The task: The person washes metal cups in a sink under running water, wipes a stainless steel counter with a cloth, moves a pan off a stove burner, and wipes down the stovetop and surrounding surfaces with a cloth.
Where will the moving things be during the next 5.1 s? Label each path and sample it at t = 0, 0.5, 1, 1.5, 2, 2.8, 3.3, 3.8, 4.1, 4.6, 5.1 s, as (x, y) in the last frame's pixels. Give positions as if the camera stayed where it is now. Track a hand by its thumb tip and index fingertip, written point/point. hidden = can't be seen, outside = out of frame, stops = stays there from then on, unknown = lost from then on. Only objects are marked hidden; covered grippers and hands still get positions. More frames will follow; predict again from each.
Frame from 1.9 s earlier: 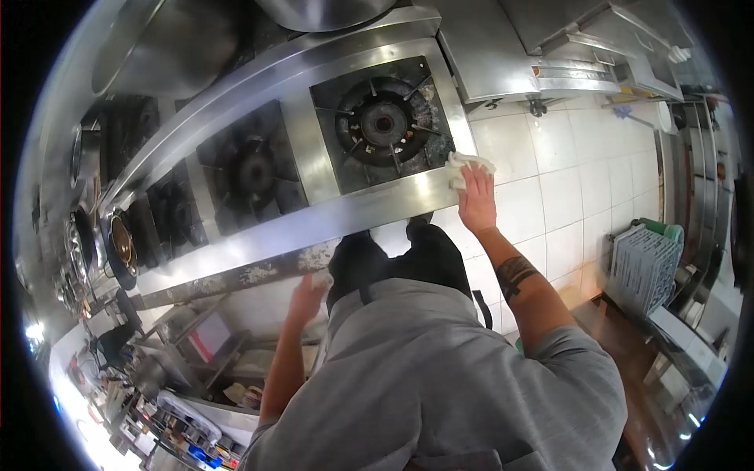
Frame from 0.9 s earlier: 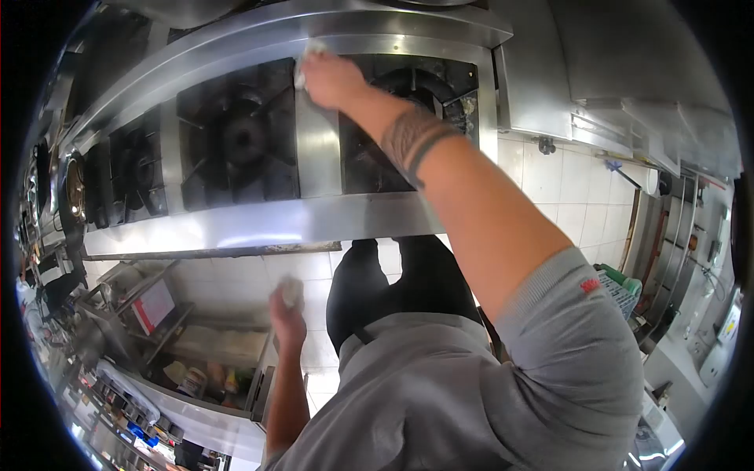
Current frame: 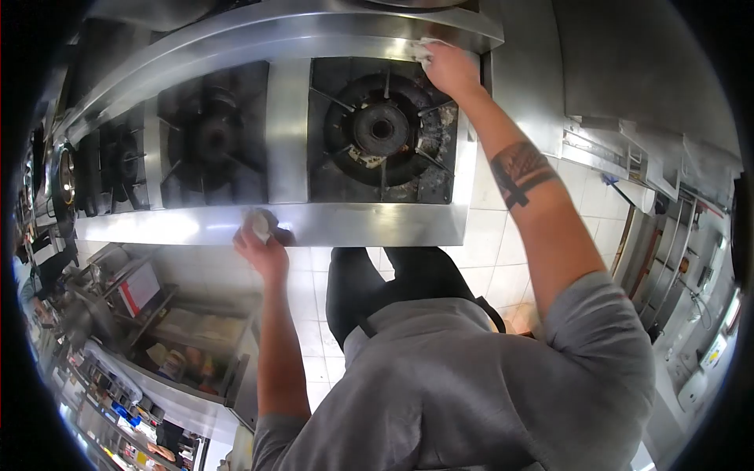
off-white wiping cloth: (425, 51) (424, 50) (437, 53) (447, 58) (399, 44) (377, 44) (369, 44) (404, 51) (350, 46) (448, 58) (432, 52)
right hand: (416, 65)/(414, 55) (414, 62)/(414, 51) (437, 64)/(429, 50) (447, 72)/(437, 59) (400, 65)/(393, 54) (382, 62)/(368, 52) (379, 60)/(378, 52) (401, 63)/(397, 59) (374, 59)/(370, 54) (414, 57)/(423, 52) (445, 67)/(430, 51)

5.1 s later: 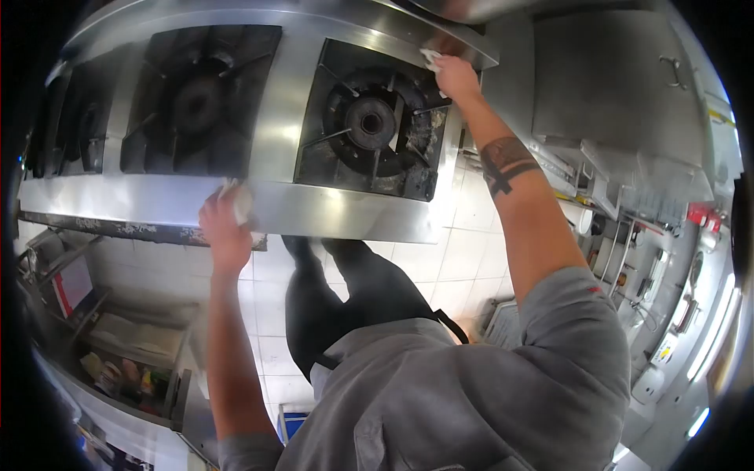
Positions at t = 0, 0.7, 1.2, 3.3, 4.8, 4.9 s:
off-white wiping cloth: (434, 61) (463, 71) (457, 71) hidden (445, 148) (447, 160)
small wadded white cloth: (240, 203) (228, 197) (226, 196) hidden (222, 187) (222, 186)
left hand: (240, 219)/(236, 187) (229, 210)/(215, 188) (225, 204)/(212, 186) unknown
right hand: (443, 76)/(432, 60) (477, 75)/(462, 68) (466, 69)/(455, 63) unknown

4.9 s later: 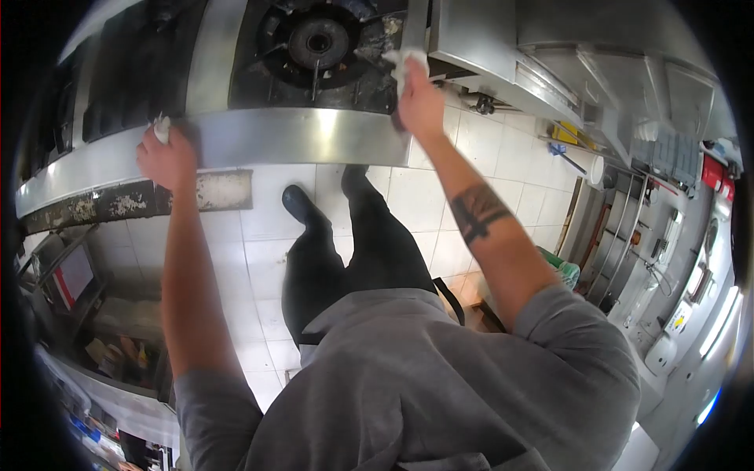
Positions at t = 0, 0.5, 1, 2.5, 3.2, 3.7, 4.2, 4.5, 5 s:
off-white wiping cloth: (405, 64) (406, 55) (407, 69) (406, 83) (386, 135) (249, 123) (243, 121) (192, 215) (199, 133)
small wadded white cloth: (161, 128) (162, 129) (162, 129) (161, 130) (163, 128) (164, 129) (147, 188) (210, 298) (127, 209)
left hand: (170, 127)/(154, 123) (169, 127)/(155, 122) (169, 128)/(155, 122) (169, 127)/(154, 121) (170, 129)/(153, 124) (170, 130)/(153, 125) (144, 185)/(141, 178) (204, 293)/(201, 285) (133, 212)/(114, 208)
right hand: (410, 81)/(410, 60) (397, 85)/(408, 53) (401, 91)/(409, 62) (415, 103)/(411, 68) (386, 163)/(384, 128) (250, 161)/(244, 134) (252, 112)/(244, 101) (197, 208)/(191, 197) (215, 173)/(203, 145)

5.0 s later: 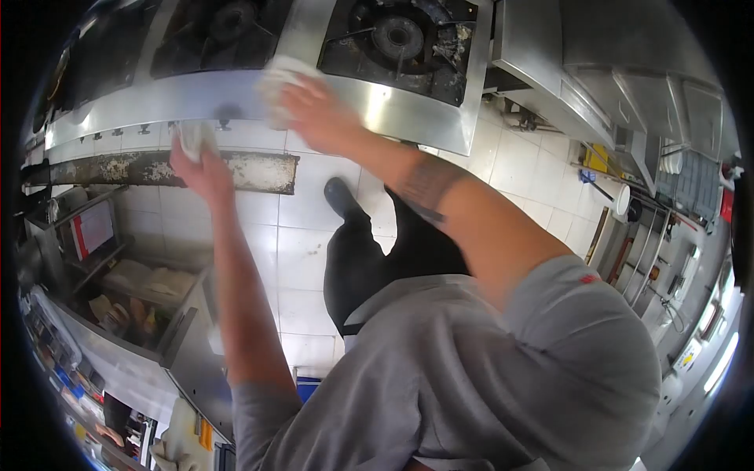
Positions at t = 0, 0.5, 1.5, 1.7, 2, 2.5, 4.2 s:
off-white wiping cloth: (286, 85) (441, 111) outside outside (476, 9) (457, 180) hidden
small wadded white cloth: (193, 138) (195, 85) (197, 84) (195, 84) (195, 83) (189, 86) (192, 89)
left hand: (200, 142)/(178, 135) (204, 90)/(182, 87) (202, 90)/(182, 84) (200, 88)/(182, 81) (203, 89)/(183, 82) (204, 88)/(180, 83) (194, 94)/(177, 82)
right hand: (294, 126)/(288, 98) (441, 145)/(437, 120) outside outside (479, 26)/(481, 23) (482, 165)/(472, 160) outside

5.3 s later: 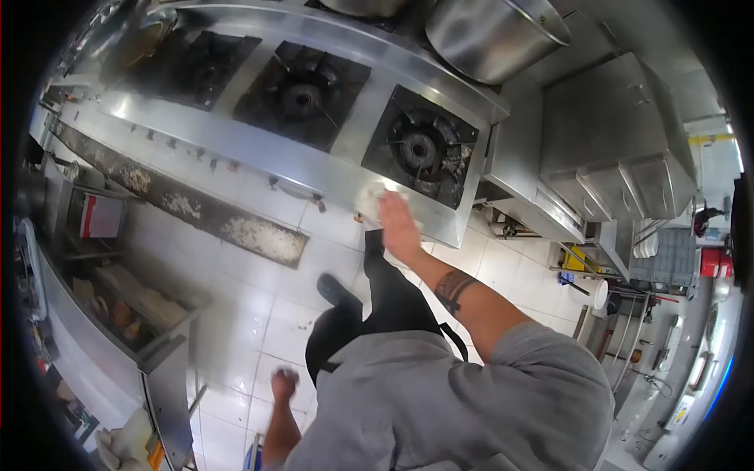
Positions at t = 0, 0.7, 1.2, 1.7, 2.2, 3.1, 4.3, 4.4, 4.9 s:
off-white wiping cloth: (377, 203) (378, 211) (222, 143) (189, 128) (430, 226) (481, 211) (519, 160) (523, 174) (584, 232)
small wadded white cloth: (287, 374) (294, 366) (286, 375) (234, 327) (188, 250) (225, 201) (316, 215) (320, 214) (365, 240)
left hand: (294, 373)/(290, 373) (294, 363)/(292, 358) (286, 377)/(287, 367) (236, 330)/(235, 321) (189, 250)/(196, 246) (224, 204)/(237, 198) (313, 220)/(320, 218) (318, 217)/(322, 214) (370, 254)/(361, 242)
right hand: (387, 222)/(382, 199) (382, 225)/(383, 196) (236, 156)/(222, 137) (199, 142)/(190, 126) (437, 245)/(442, 228) (470, 219)/(485, 216) (511, 167)/(517, 163) (515, 180)/(520, 179) (579, 230)/(579, 232)

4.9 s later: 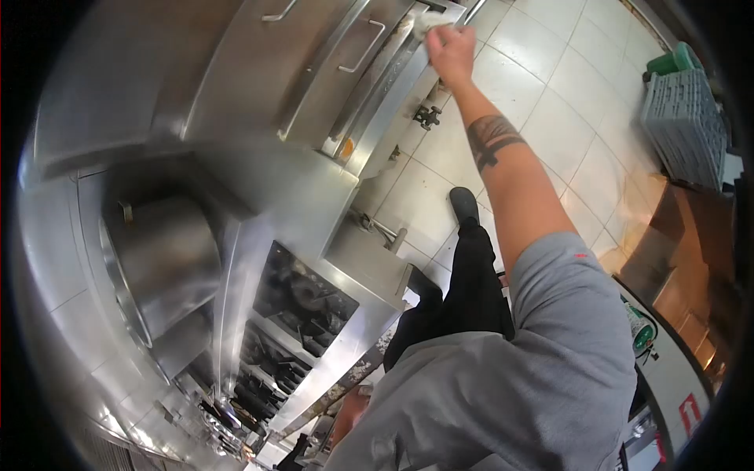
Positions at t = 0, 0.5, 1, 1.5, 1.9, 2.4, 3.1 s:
off-white wiping cloth: (431, 24) (435, 19) (416, 46) (355, 294) (357, 329) (369, 355) hidden
small wadded white cloth: (364, 392) (387, 367) (379, 369) (372, 350) hidden hidden hidden
left hand: (372, 397)/(368, 388) (389, 374)/(389, 359) (382, 373)/(376, 360) (373, 358)/(366, 342) (357, 334)/(353, 319) (367, 359)/(367, 345) unknown
right hand: (425, 38)/(431, 36) (437, 29)/(444, 26) (417, 60)/(423, 54) (358, 297)/(359, 288) (351, 167)/(347, 153) (341, 157)/(339, 146) (339, 166)/(335, 161)

